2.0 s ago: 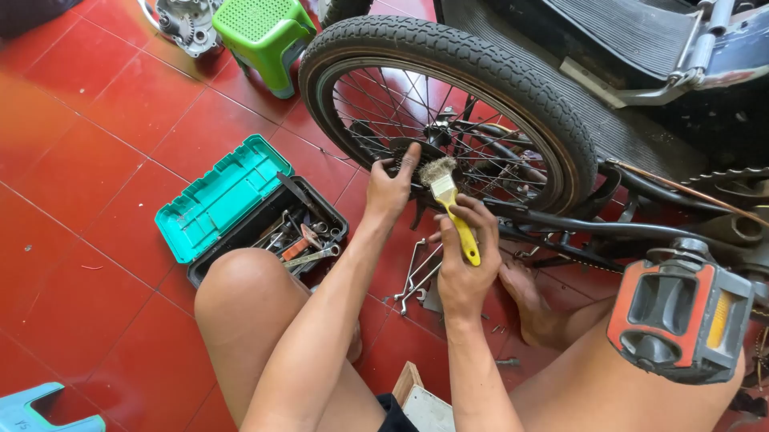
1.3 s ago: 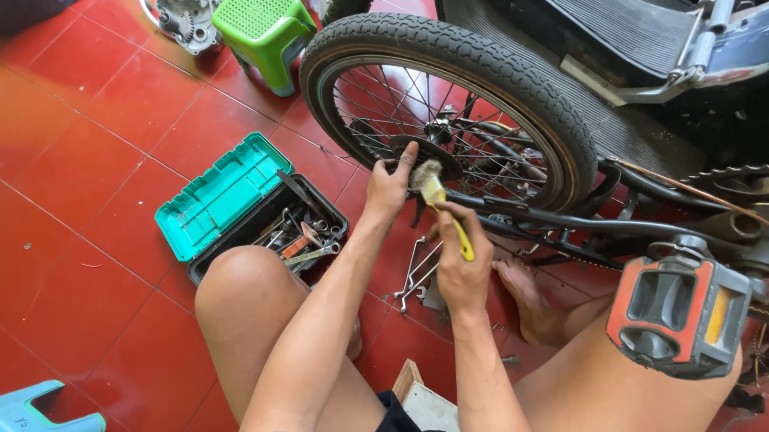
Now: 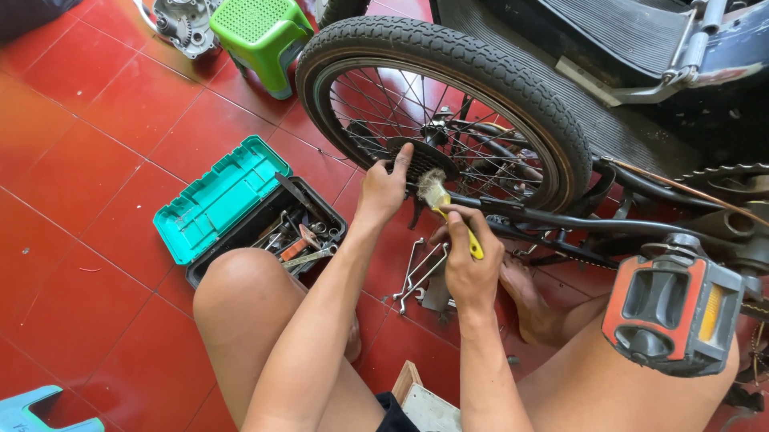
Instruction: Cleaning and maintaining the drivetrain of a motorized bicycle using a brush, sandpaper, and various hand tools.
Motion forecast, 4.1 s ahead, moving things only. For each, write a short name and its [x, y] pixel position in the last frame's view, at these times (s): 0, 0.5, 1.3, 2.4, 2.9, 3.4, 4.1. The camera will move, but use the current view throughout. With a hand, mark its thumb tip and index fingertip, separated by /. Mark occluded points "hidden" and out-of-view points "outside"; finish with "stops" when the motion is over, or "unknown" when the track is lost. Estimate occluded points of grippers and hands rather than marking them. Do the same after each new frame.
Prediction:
left hand: [409, 146]/[397, 168] [409, 145]/[399, 171] [420, 150]/[403, 175] [412, 154]/[404, 177] [401, 152]/[408, 181] [412, 156]/[406, 188] [419, 157]/[407, 188]
right hand: [452, 215]/[437, 209] [444, 218]/[432, 209] [456, 219]/[442, 211] [448, 217]/[436, 208] [429, 221]/[423, 204] [444, 218]/[444, 197] [436, 221]/[431, 208]

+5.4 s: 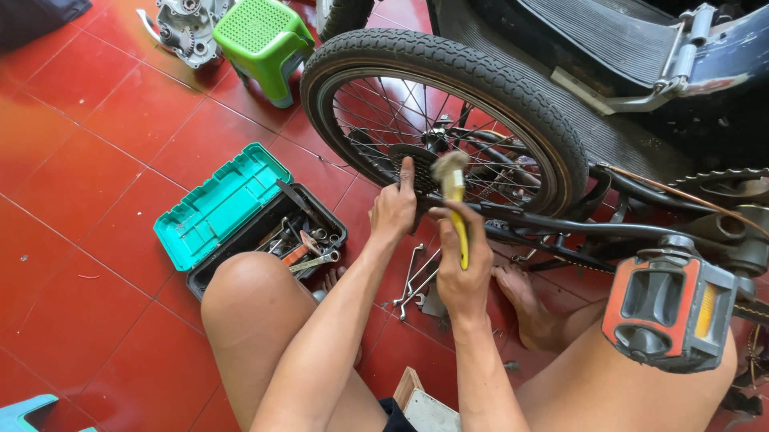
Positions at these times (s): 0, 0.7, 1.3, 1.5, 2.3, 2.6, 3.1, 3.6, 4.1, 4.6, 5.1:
yellow-handled brush: [455, 204] [463, 208] [442, 214] [449, 237] [411, 310] stops
Y-shaped socket wrench: hidden hidden hidden hidden [469, 369] [469, 363] [472, 367] [466, 374] [459, 352] outside outside
rear sprocket cassette: [418, 170] [417, 171] [422, 170] [413, 175] [417, 190] stops
left hand: [409, 160]/[410, 194] [416, 157]/[396, 184] [405, 152]/[405, 189] [393, 161]/[392, 184] [401, 301]/[386, 303] [428, 325]/[421, 324] [432, 332]/[423, 321] [441, 319]/[440, 316] [497, 285]/[492, 281] [645, 365]/[661, 354] [688, 410]/[731, 418]
right hand: [445, 219]/[441, 201] [462, 217]/[448, 205] [441, 226]/[428, 216] [457, 229]/[440, 240] [413, 337]/[415, 335] [475, 339]/[474, 340] [462, 342]/[466, 341] [450, 328]/[449, 318] [459, 333]/[457, 334] [651, 415]/[655, 366] outside

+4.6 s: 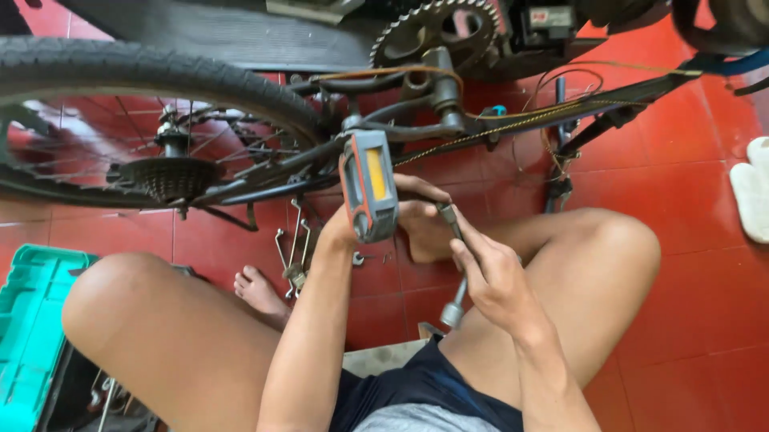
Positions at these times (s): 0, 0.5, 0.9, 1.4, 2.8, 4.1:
Y-shaped socket wrench: [471, 262] [525, 272] [547, 253] [538, 235] [519, 229] [481, 212]
small metal crank nut: hidden [489, 219] [489, 200] [472, 183] [484, 176] hidden
left hand: [433, 212]/[444, 196] [473, 225]/[496, 212] [480, 211]/[490, 193] [473, 194]/[476, 175] [473, 192]/[485, 168] [461, 161]/[446, 143]
right hand: [457, 245]/[446, 207] [502, 260]/[501, 237] [567, 235]/[581, 231] [549, 246]/[563, 229] [505, 237]/[499, 219] [459, 202]/[454, 187]

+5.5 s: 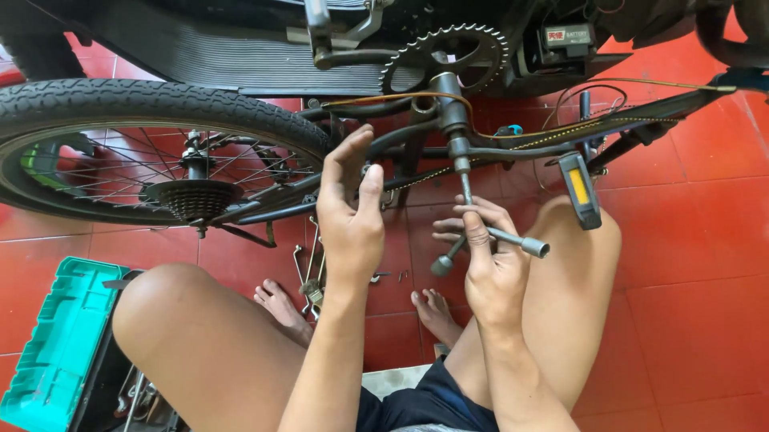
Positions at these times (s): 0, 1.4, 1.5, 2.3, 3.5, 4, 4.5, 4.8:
Y-shaped socket wrench: [476, 227] [477, 219] [479, 219] [486, 224] stops
crank with orange and grey pedal: [579, 190] [356, 228] [402, 195] [511, 201] [385, 227] [462, 212] [589, 187] [477, 210]
left hand: [377, 167]/[369, 133] [164, 258]/[192, 239] [223, 242]/[236, 225] [432, 188]/[432, 165] [348, 244]/[356, 182] unknown
right hand: [475, 213]/[459, 211] [458, 214]/[455, 205] [460, 215]/[459, 205] [478, 213]/[466, 208] [480, 209]/[472, 209] [476, 218]/[469, 209] [476, 224]/[472, 213] [483, 219]/[475, 213]

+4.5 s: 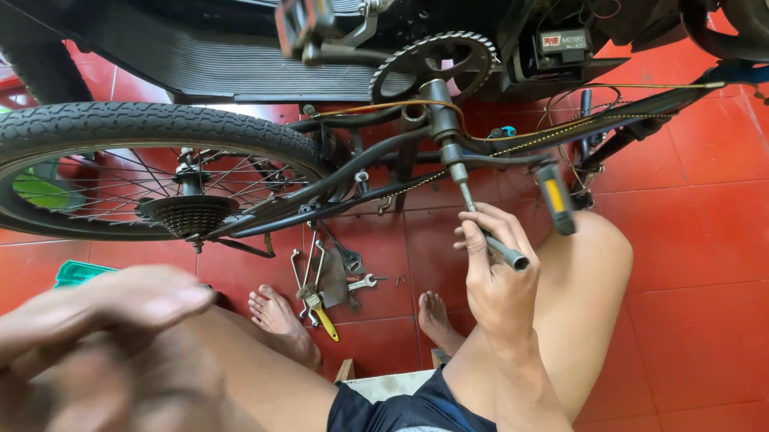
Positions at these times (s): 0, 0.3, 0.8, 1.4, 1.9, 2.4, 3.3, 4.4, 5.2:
crank with orange and grey pedal: [554, 198] [457, 217] [457, 217] [457, 217] [457, 217] [457, 217] [455, 218] [510, 152] [599, 151]
left hand: [124, 308]/[103, 292] [387, 199]/[393, 181] [436, 175]/[437, 160] [434, 172]/[434, 167] [421, 182]/[424, 174] [437, 195]/[449, 164] [449, 242]/[462, 223] [309, 66]/[324, 45] [422, 278]/[418, 271]
right hand: [464, 229]/[460, 217] [471, 224]/[464, 217] [472, 218]/[460, 215] [460, 227]/[451, 221] [457, 237]/[444, 227] [452, 228]/[444, 217] [469, 215]/[454, 209] [463, 220]/[456, 204] [469, 215]/[455, 210]

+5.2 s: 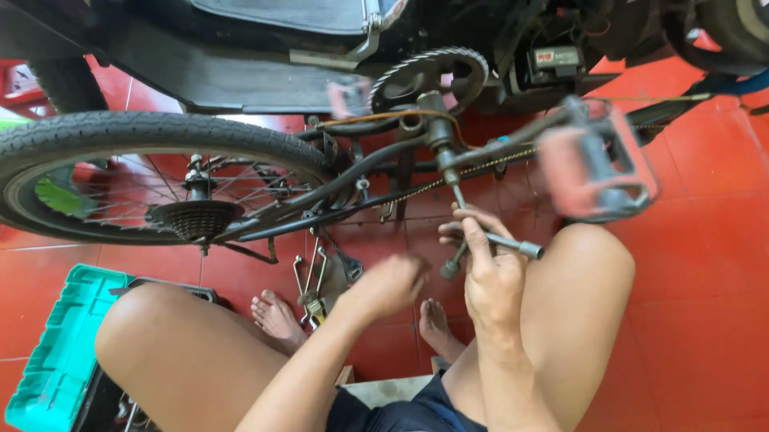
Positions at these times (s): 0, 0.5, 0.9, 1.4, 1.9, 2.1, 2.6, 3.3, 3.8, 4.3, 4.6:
crank with orange and grey pedal: [595, 162] [402, 243] [443, 246] [456, 222] [455, 222] [451, 227] [557, 206] [596, 185] [357, 244] [412, 240] [528, 213]
left hand: [424, 284]/[419, 278] [334, 226]/[339, 208] [445, 300]/[440, 291] [396, 203]/[409, 191] [429, 230]/[432, 201] [449, 250]/[453, 226] [427, 200]/[434, 197] [477, 161]/[493, 140] [427, 298]/[429, 281] [418, 258]/[376, 221] [459, 287]/[465, 261]

